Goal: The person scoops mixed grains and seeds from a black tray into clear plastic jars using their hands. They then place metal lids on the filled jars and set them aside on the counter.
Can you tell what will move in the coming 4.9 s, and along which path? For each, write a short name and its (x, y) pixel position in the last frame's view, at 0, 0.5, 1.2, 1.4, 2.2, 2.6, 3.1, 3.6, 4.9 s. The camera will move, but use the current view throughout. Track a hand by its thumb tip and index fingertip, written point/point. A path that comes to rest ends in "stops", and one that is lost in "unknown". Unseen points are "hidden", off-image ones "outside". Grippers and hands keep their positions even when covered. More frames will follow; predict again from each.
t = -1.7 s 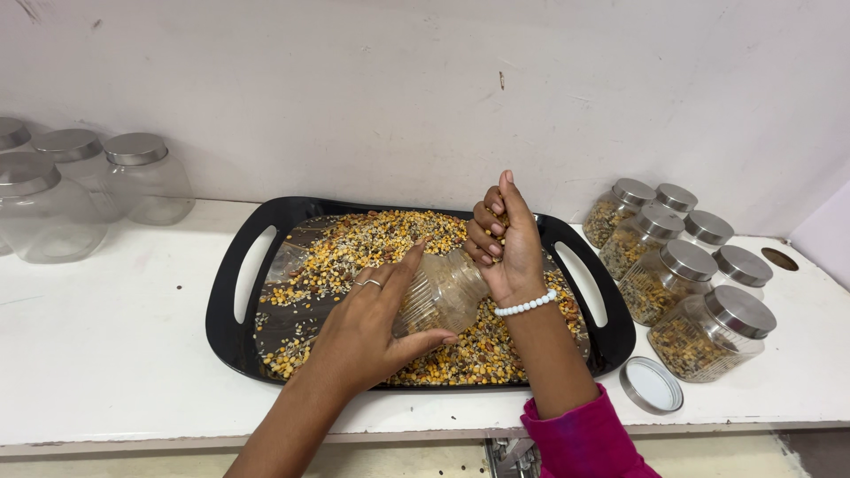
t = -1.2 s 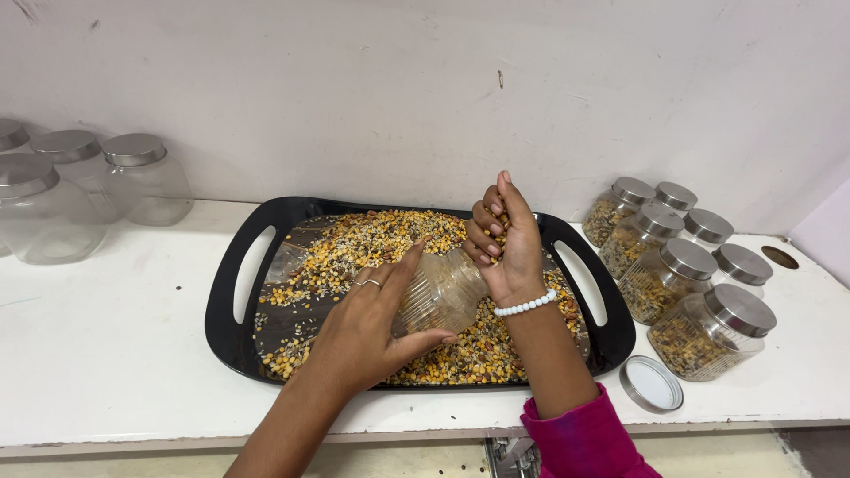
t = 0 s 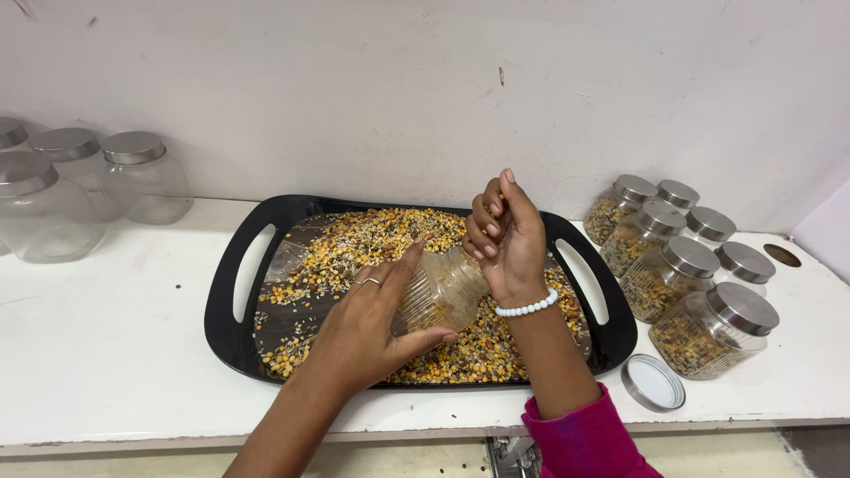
clear ribbed plastic jar: (440, 291) (399, 267) (370, 244) (371, 244) (433, 283) (438, 289) (441, 292) stops
handful of mixed grains: hidden hidden hidden hidden (504, 228) (516, 244) (531, 236) (516, 237) hidden
left hand: (457, 339)/(415, 240) (386, 268)/(380, 234) (368, 249)/(349, 220) (371, 251)/(349, 220) (450, 326)/(401, 244) (455, 333)/(408, 249) (458, 344)/(417, 239) (461, 346)/(418, 235) (458, 346)/(422, 242)
right hand: (513, 171)/(503, 212) (507, 173)/(500, 211) (403, 292)/(422, 229) (404, 278)/(402, 256) (501, 189)/(499, 212) (533, 185)/(521, 218) (569, 179)/(542, 214) (548, 174)/(524, 218) (525, 176)/(509, 220)

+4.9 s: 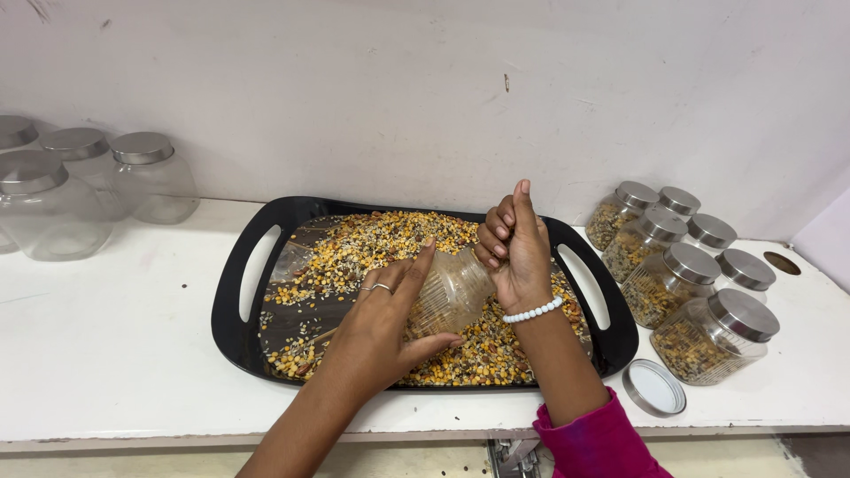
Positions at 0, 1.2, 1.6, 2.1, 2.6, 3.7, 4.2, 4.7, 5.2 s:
clear ribbed plastic jar: (449, 292) (447, 291) (446, 289) (390, 251) (393, 255) (437, 288) (445, 292) stops
left hand: (462, 349)/(427, 245) (461, 349)/(427, 243) (460, 337)/(422, 242) (391, 265)/(367, 229) (402, 271)/(365, 226) (452, 339)/(416, 247) (460, 343)/(426, 247) (464, 351)/(426, 248) (464, 350)/(427, 244)
right hand: (530, 182)/(513, 225) (530, 183)/(514, 225) (549, 182)/(536, 239) (429, 241)/(439, 248) (418, 287)/(425, 269) (521, 194)/(504, 219) (546, 190)/(529, 220) (557, 179)/(533, 216) (539, 180)/(517, 216)

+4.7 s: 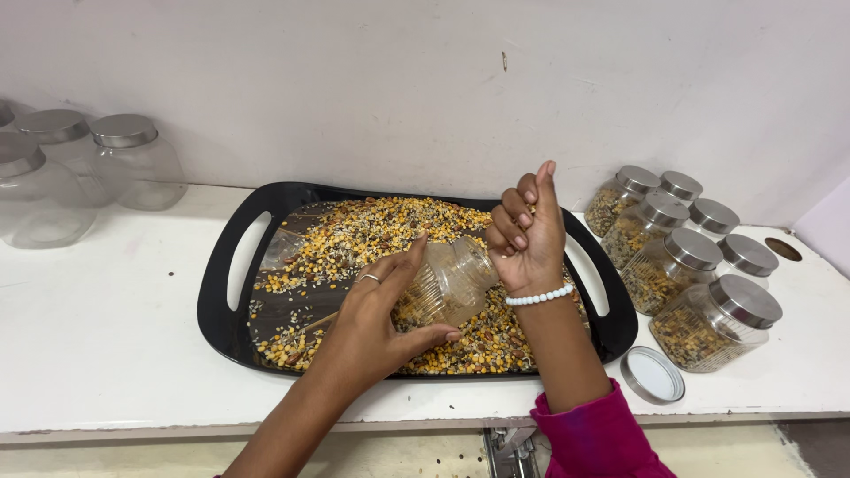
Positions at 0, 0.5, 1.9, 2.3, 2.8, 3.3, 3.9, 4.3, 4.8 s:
handful of mixed grains: (529, 215) (516, 212) (509, 215) (508, 215) (506, 214) (505, 214) (504, 218) hidden hidden
right hand: (558, 165)/(532, 202) (540, 165)/(517, 203) (529, 165)/(509, 205) (529, 165)/(507, 206) (527, 165)/(507, 205) (525, 165)/(505, 205) (522, 164)/(505, 206) (522, 163)/(504, 205) (527, 165)/(513, 209)

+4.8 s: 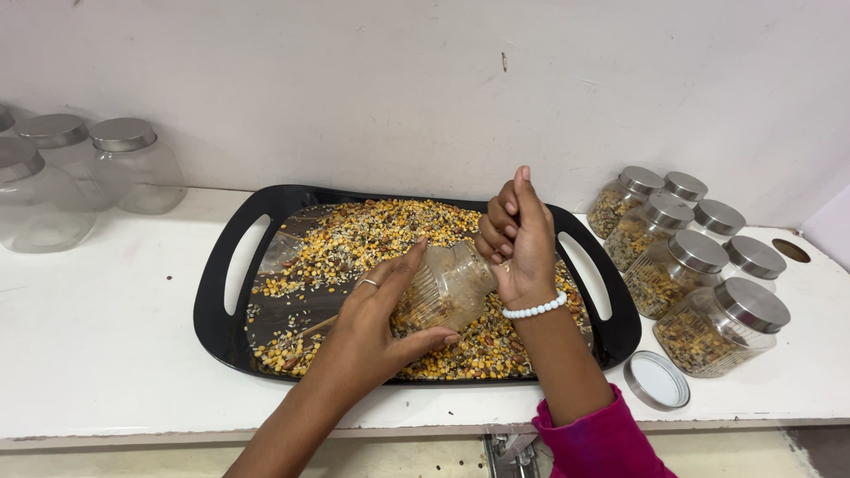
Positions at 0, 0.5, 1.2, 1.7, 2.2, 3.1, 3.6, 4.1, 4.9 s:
clear ribbed plastic jar: (444, 288) (397, 254) (391, 254) (395, 260) (419, 279) (446, 292) stops
left hand: (458, 342)/(424, 238) (401, 267)/(370, 223) (398, 269)/(359, 226) (406, 277)/(362, 227) (439, 304)/(387, 240) (463, 348)/(414, 240) stops
right hand: (530, 169)/(516, 213) (458, 191)/(456, 226) (414, 288)/(415, 259) (450, 270)/(453, 261) (496, 190)/(482, 222) (548, 172)/(529, 216) (553, 167)/(532, 217) (540, 167)/(524, 220) (529, 170)/(517, 222)

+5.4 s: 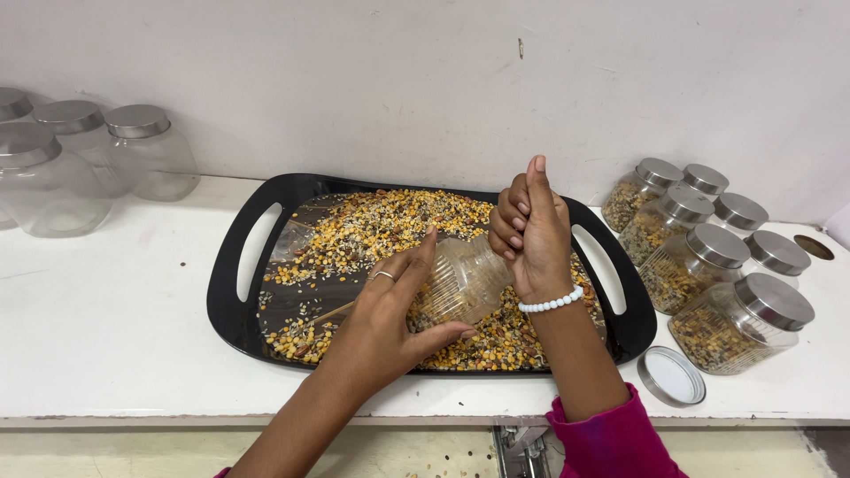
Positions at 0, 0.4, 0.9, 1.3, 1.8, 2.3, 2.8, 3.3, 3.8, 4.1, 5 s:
clear ribbed plastic jar: (461, 281) (460, 281) (460, 281) (455, 275) (399, 237) (401, 238) (416, 251) (451, 272) (457, 277) stops
left hand: (475, 336)/(430, 230) (475, 337)/(433, 231) (475, 336)/(431, 229) (470, 318)/(425, 227) (402, 254)/(366, 215) (414, 262)/(362, 210) (433, 274)/(381, 211) (466, 316)/(422, 225) (473, 341)/(429, 228) (473, 347)/(432, 224) (476, 347)/(435, 227)
right hand: (546, 158)/(531, 213) (545, 156)/(531, 211) (549, 160)/(537, 217) (566, 161)/(552, 218) (453, 210)/(464, 237) (453, 252)/(492, 250) (468, 203)/(477, 232) (568, 158)/(542, 195) (572, 152)/(545, 190) (555, 152)/(533, 192) (561, 154)/(538, 192)

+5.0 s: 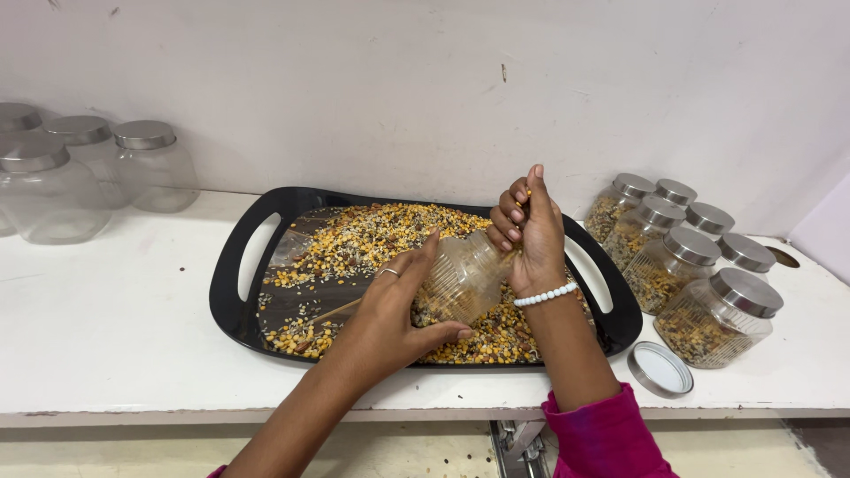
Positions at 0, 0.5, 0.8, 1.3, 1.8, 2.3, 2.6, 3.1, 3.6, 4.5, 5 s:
clear ribbed plastic jar: (460, 279) (461, 280) (453, 277) (401, 234) (390, 229) (417, 249) (433, 262) (453, 272) (460, 277) (460, 277) (431, 261)
handful of mixed grains: (526, 204) (521, 211) hidden hidden hidden hidden (510, 236) (522, 225) (518, 224) (520, 240) hidden
left hand: (474, 343)/(432, 234) (476, 339)/(434, 236) (463, 328)/(417, 230) (417, 265)/(382, 218) (417, 261)/(361, 211) (440, 288)/(387, 218) (448, 308)/(399, 229) (471, 324)/(421, 226) (480, 339)/(431, 227) (473, 328)/(430, 229) (448, 292)/(401, 236)
right hand: (543, 165)/(524, 201) (541, 168)/(527, 201) (547, 167)/(531, 198) (447, 226)/(453, 230) (433, 265)/(438, 258) (485, 194)/(484, 233) (520, 201)/(500, 209) (550, 183)/(526, 189) (534, 167)/(517, 188) (547, 164)/(509, 176) (482, 201)/(483, 195)

